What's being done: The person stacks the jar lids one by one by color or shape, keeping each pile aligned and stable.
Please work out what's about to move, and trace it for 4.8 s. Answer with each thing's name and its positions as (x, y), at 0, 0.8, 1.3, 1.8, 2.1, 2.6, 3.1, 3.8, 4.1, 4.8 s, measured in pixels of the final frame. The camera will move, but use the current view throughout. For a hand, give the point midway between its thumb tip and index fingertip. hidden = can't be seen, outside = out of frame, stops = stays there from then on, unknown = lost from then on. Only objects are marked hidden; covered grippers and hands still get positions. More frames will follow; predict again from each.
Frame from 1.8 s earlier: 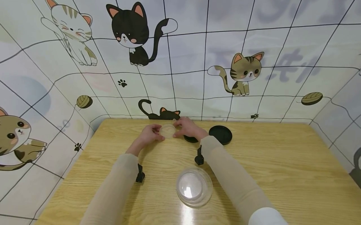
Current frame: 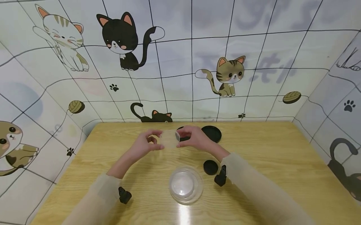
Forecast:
small clear plastic lid: (169, 139) (178, 170) (180, 179) (181, 181) stops
left hand: (166, 140) (172, 171) (175, 181) (176, 184) (176, 184) (176, 183) (177, 184) (177, 172) (183, 154) (203, 130)
right hand: (178, 139) (187, 170) (189, 180) (189, 181) (189, 182) (188, 182) (188, 182) (198, 163) (211, 147) (225, 132)

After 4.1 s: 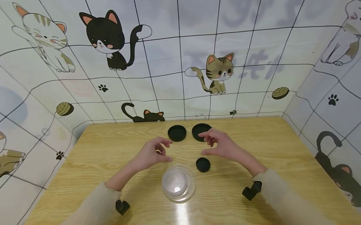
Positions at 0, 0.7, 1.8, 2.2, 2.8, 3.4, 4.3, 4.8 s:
large black lid: (201, 131) (201, 131) (206, 132) (208, 134) (208, 134) (209, 131) (211, 132) (214, 146)
left hand: (174, 152) (194, 128) (201, 129) (202, 132) (203, 133) (204, 132) (205, 132) (206, 146)
right hand: (202, 145) (216, 130) (214, 133) (218, 135) (217, 136) (218, 133) (222, 133) (225, 147)

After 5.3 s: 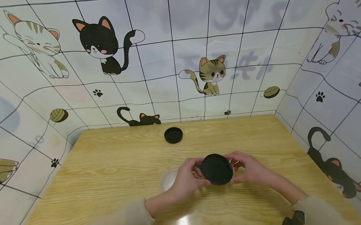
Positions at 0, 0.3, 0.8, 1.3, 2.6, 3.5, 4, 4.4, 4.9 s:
large black lid: (217, 169) (221, 176) (223, 182) stops
left hand: (210, 171) (214, 179) (217, 185) (217, 184) (196, 163) (161, 130) (166, 130) (168, 133) (169, 136)
right hand: (227, 169) (232, 177) (233, 181) (233, 180) (221, 151) (186, 127) (181, 130) (181, 133) (181, 135)

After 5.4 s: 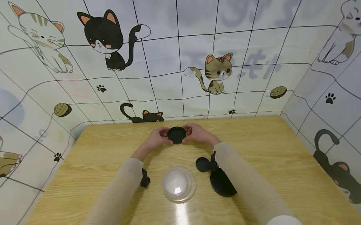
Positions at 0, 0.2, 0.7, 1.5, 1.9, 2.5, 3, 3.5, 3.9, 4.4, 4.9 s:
medium black lid: (177, 135) (176, 134) (183, 133) (208, 157) (218, 166) (224, 177) (227, 180) (226, 180) (225, 180) (225, 183) (225, 183)
left hand: (174, 136) (173, 135) (179, 135) (202, 159) (212, 169) (219, 179) (221, 184) (221, 184) (219, 182) (208, 160) (202, 157)
right hand: (184, 134) (184, 133) (192, 133) (218, 156) (226, 165) (232, 176) (235, 181) (233, 180) (231, 179) (223, 161) (209, 159)

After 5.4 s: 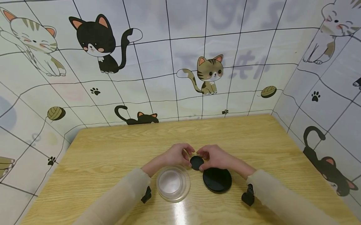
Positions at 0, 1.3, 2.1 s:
small black lid: (197, 162) (198, 156) (215, 172)
left hand: (195, 159) (197, 157) (213, 174)
right hand: (200, 161) (203, 157) (220, 174)

